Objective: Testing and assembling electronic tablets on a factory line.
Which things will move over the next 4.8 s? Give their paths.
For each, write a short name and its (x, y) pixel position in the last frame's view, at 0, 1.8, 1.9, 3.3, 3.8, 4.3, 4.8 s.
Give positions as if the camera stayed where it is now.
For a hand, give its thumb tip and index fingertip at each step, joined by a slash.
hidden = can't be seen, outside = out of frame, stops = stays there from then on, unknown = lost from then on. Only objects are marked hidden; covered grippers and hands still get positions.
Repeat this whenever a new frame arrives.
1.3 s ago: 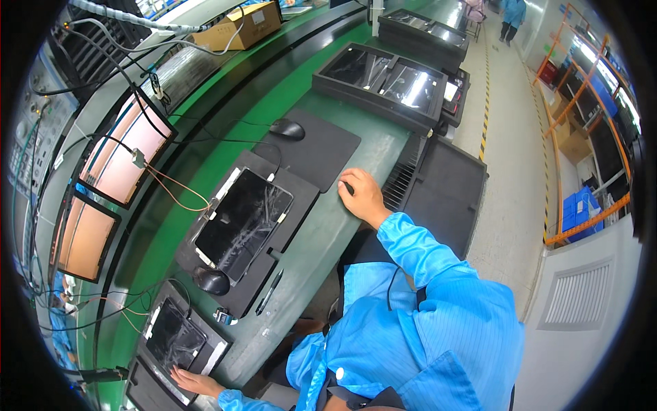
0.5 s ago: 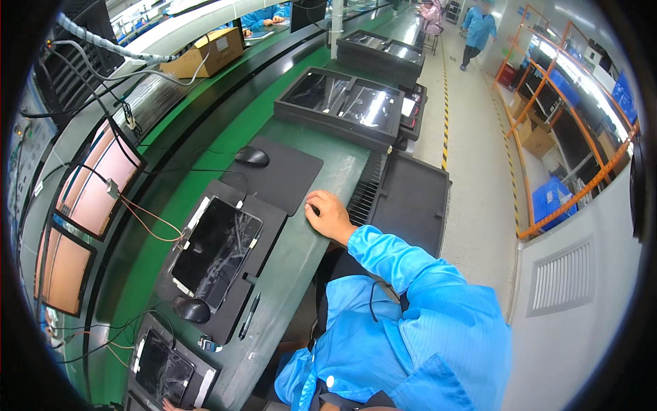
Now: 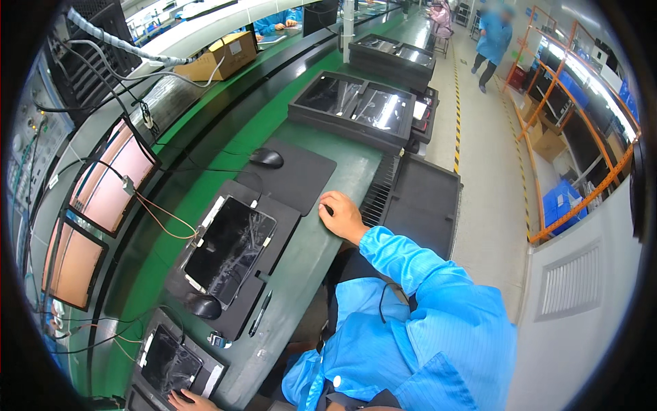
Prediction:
black tablet with protective film: (230, 252) (230, 252) (230, 252) (230, 252) (247, 260) (269, 339) (274, 337)
black USB cable: (261, 185) (261, 185) (261, 185) (224, 195) (192, 269) stops
left hand: (181, 391)/(173, 394) (190, 389)/(176, 392) (190, 389)/(176, 392) (268, 284)/(275, 269) (271, 275)/(271, 265) (296, 361)/(280, 343) (303, 359)/(286, 340)
right hand: (323, 209)/(323, 208) (329, 201)/(330, 198) (329, 201)/(330, 198) (263, 206)/(257, 201) (302, 208)/(294, 193) (247, 320)/(220, 296) (256, 313)/(233, 294)

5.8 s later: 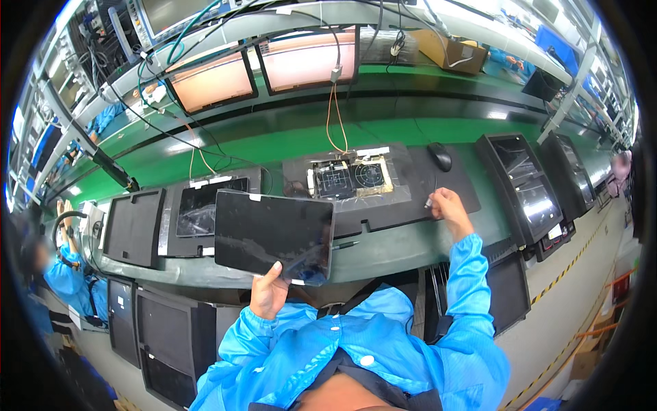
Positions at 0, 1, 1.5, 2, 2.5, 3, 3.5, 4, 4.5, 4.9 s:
black tablet with protective film: (274, 236) (290, 234) (368, 192) (360, 191) (359, 185) stops
black USB cable: (432, 191) (387, 218) (420, 167) stops
left hand: (278, 268)/(278, 251) (293, 260)/(300, 251) (336, 243)/(338, 233) (339, 230)/(319, 187) (341, 222)/(321, 189) (297, 271)/(315, 264) (155, 357)/(146, 363) (164, 365)/(154, 377) stops
right hand: (426, 199)/(427, 201) (349, 235)/(348, 226) (416, 195)/(404, 195) (400, 217)/(409, 192) (397, 212)/(405, 194) (418, 199)/(423, 189) (422, 191)/(426, 184) (424, 196)/(426, 192) stops

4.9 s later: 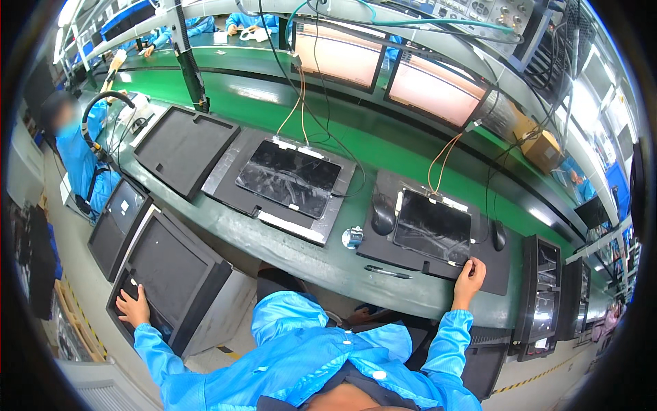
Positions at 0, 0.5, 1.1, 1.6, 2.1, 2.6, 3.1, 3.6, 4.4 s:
black tablet with protective film: (288, 179) (288, 179) (288, 179) (288, 179) (288, 179) (288, 179) (288, 179) (291, 176) (373, 288)
black USB cable: (351, 195) (351, 195) (351, 195) (351, 195) (351, 195) (351, 195) (345, 195) (340, 186) hidden
right hand: (472, 265)/(473, 262) (472, 265)/(473, 262) (471, 266)/(472, 263) (472, 265)/(473, 263) (471, 265)/(473, 262) (471, 266)/(473, 263) (344, 206)/(348, 196) (337, 195)/(342, 189) (405, 277)/(417, 251)

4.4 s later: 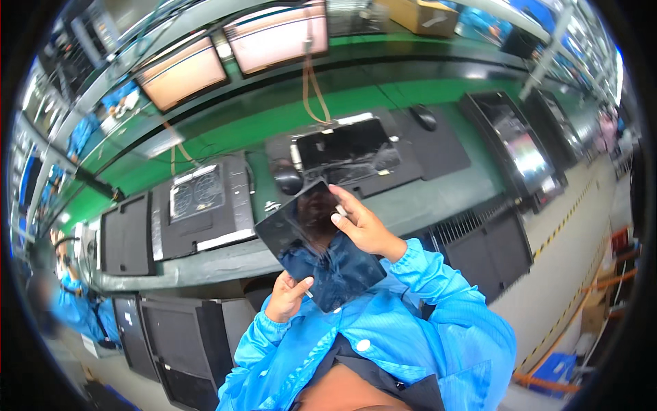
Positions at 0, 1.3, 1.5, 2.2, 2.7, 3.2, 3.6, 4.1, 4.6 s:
black tablet with protective film: (319, 247) (385, 214) (429, 198) (481, 265) (469, 265) (468, 270) (472, 266) (477, 267) (485, 265)
tablet with colorful screen: (528, 156) (528, 156) (528, 156) (528, 156) (521, 157) (526, 160) (522, 99) (344, 247) (313, 252)
left hand: (312, 284)/(311, 266) (294, 243)/(297, 238) (295, 243)/(298, 237) (486, 171)/(483, 165) (519, 161)/(510, 135) (530, 148)/(523, 139) (493, 69)/(493, 68) (315, 265)/(317, 253) (306, 297)/(300, 267)
right hand: (334, 220)/(331, 190) (422, 191)/(429, 176) (466, 184)/(473, 175) (507, 269)/(512, 267) (494, 268)/(502, 266) (493, 275)/(501, 273) (498, 268)/(504, 266) (504, 267)/(511, 265) (510, 263)/(515, 260)

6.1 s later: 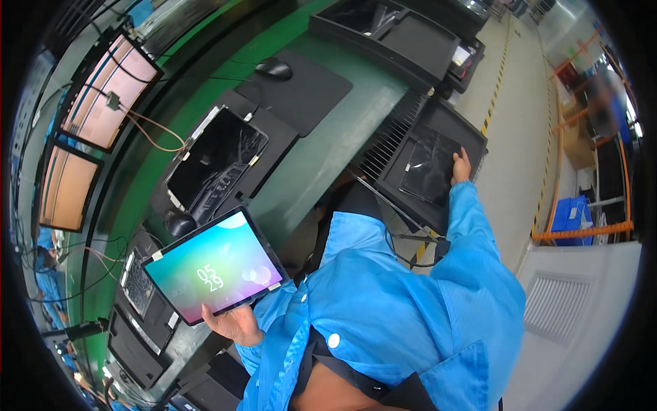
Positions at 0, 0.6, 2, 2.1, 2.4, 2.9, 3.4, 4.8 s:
black tablet with protective film: (429, 166) (430, 168) (431, 169) (431, 169) (431, 166) (455, 146) (362, 68) (339, 100)
tablet with colorful screen: (215, 266) (219, 269) (228, 269) (229, 269) (227, 267) (221, 272) (222, 279) (230, 273)
left hand: (204, 309)/(202, 286) (206, 313)/(204, 289) (210, 306)/(212, 284) (210, 306)/(212, 284) (209, 305)/(212, 282) (205, 307)/(208, 282) (210, 316)/(211, 292) (215, 308)/(217, 283)
right hand: (456, 155)/(461, 149) (457, 157)/(463, 151) (457, 157)/(463, 151) (457, 157)/(463, 151) (457, 155)/(463, 149) (486, 138)/(491, 133) (401, 56)/(395, 56) (366, 75)/(372, 75)

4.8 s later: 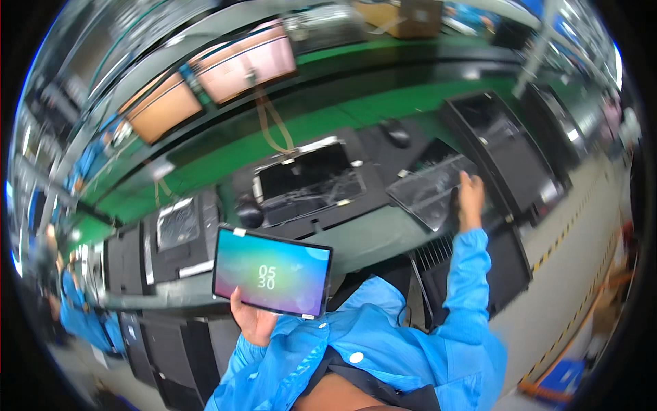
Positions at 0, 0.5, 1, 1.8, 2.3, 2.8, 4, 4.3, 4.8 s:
black tablet with protective film: (433, 185) (418, 193) stops
tablet with colorful screen: (272, 273) (249, 280) (237, 281) (219, 280) (218, 279) (216, 277) (219, 284) stops
left hand: (238, 290)/(253, 273) (214, 296)/(240, 274) (198, 311)/(221, 277) (184, 316)/(200, 280) stops
right hand: (465, 175)/(469, 177) (289, 261)/(284, 236) (248, 319)/(228, 295) (247, 317)/(227, 292) (246, 322)/(230, 298) (245, 328)/(225, 309) (244, 303)/(229, 280) (243, 306)/(226, 286) (263, 272)/(256, 240)

